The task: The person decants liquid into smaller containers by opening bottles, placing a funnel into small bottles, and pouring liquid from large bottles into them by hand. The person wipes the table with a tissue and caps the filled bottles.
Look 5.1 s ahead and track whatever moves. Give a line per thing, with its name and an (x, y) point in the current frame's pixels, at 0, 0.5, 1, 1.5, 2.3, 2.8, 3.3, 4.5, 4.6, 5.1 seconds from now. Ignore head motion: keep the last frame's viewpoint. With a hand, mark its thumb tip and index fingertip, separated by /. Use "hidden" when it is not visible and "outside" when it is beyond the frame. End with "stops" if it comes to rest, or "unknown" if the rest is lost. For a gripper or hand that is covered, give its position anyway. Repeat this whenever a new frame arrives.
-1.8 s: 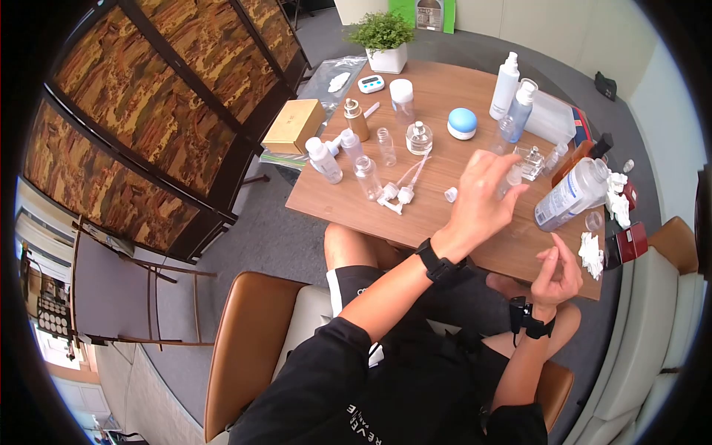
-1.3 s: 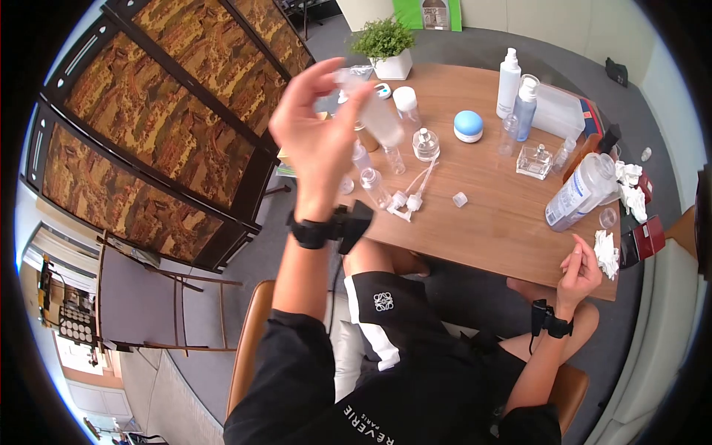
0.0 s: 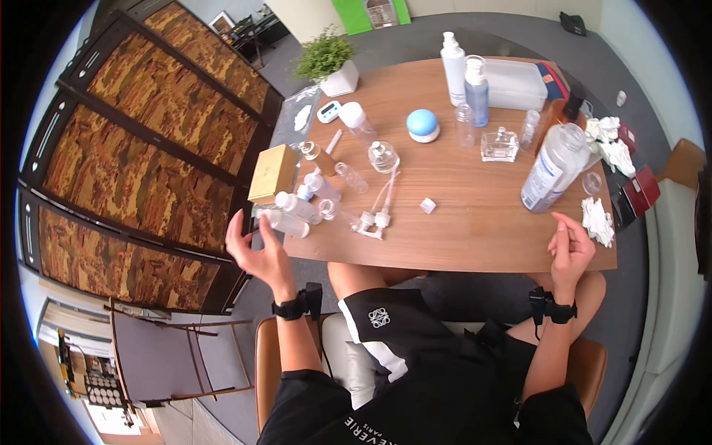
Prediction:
small open clear bottle: (337, 214) (337, 214) (337, 214) (333, 215) (463, 187) (467, 191) stops
left hand: (264, 217)/(242, 211) (354, 224)/(353, 218) (356, 241)/(351, 240) (349, 216)/(320, 205) (478, 201)/(459, 172) (445, 224)/(438, 230) (437, 225)/(433, 232) unknown
right hand: (561, 223)/(554, 214) (570, 226)/(558, 221) (563, 221)/(555, 218) (563, 220)/(556, 216) (560, 220)/(553, 216) (562, 222)/(556, 217) (610, 161)/(618, 139) (582, 122)/(590, 99) (583, 124)/(591, 102) (566, 134)/(580, 106)

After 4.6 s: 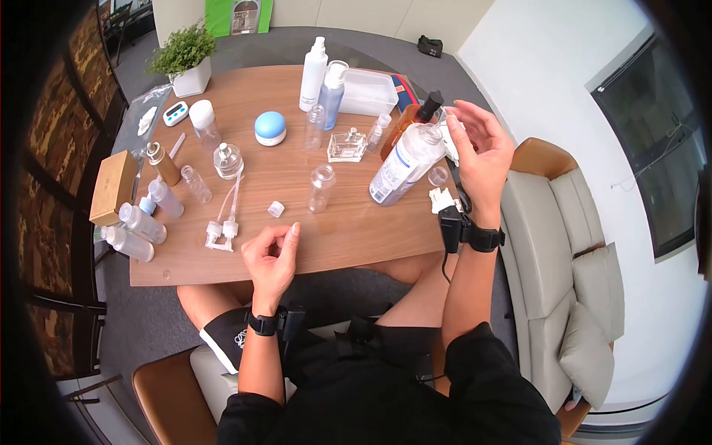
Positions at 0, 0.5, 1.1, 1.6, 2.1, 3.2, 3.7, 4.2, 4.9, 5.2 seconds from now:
small clear funnel: (443, 116) (438, 115) (326, 161) (326, 167) stops
large clear labeled bottle: (407, 164) (407, 164) (407, 164) (407, 164) (407, 166) (384, 161) (375, 159) (371, 160) (365, 160) (365, 159)
left hand: (295, 227)/(293, 234) (296, 226)/(293, 234) (297, 226)/(294, 234) (296, 227)/(294, 233) (300, 226)/(296, 234) (326, 176)/(321, 151) (329, 175)/(322, 152) stops
right hand: (446, 121)/(456, 104) (434, 127)/(450, 105) (325, 175)/(329, 146) (339, 179)/(346, 148) (403, 175)/(447, 135) (382, 185)/(382, 129) (378, 181)/(369, 130) (379, 181)/(365, 130) (375, 177)/(357, 129) (376, 175)/(356, 128)

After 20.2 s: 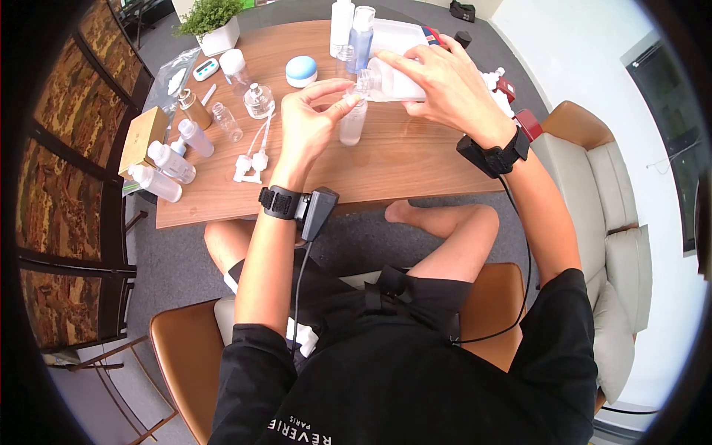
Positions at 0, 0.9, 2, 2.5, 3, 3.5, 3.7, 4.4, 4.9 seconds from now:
large clear labeled bottle: (395, 80) (396, 81) (396, 82) (434, 85) (457, 101) stops
right hand: (409, 98)/(379, 53) (409, 95)/(380, 54) (409, 98)/(380, 55) (419, 95)/(430, 47) (446, 105)/(486, 76) (468, 145)/(466, 142) (463, 147)/(461, 145) stops

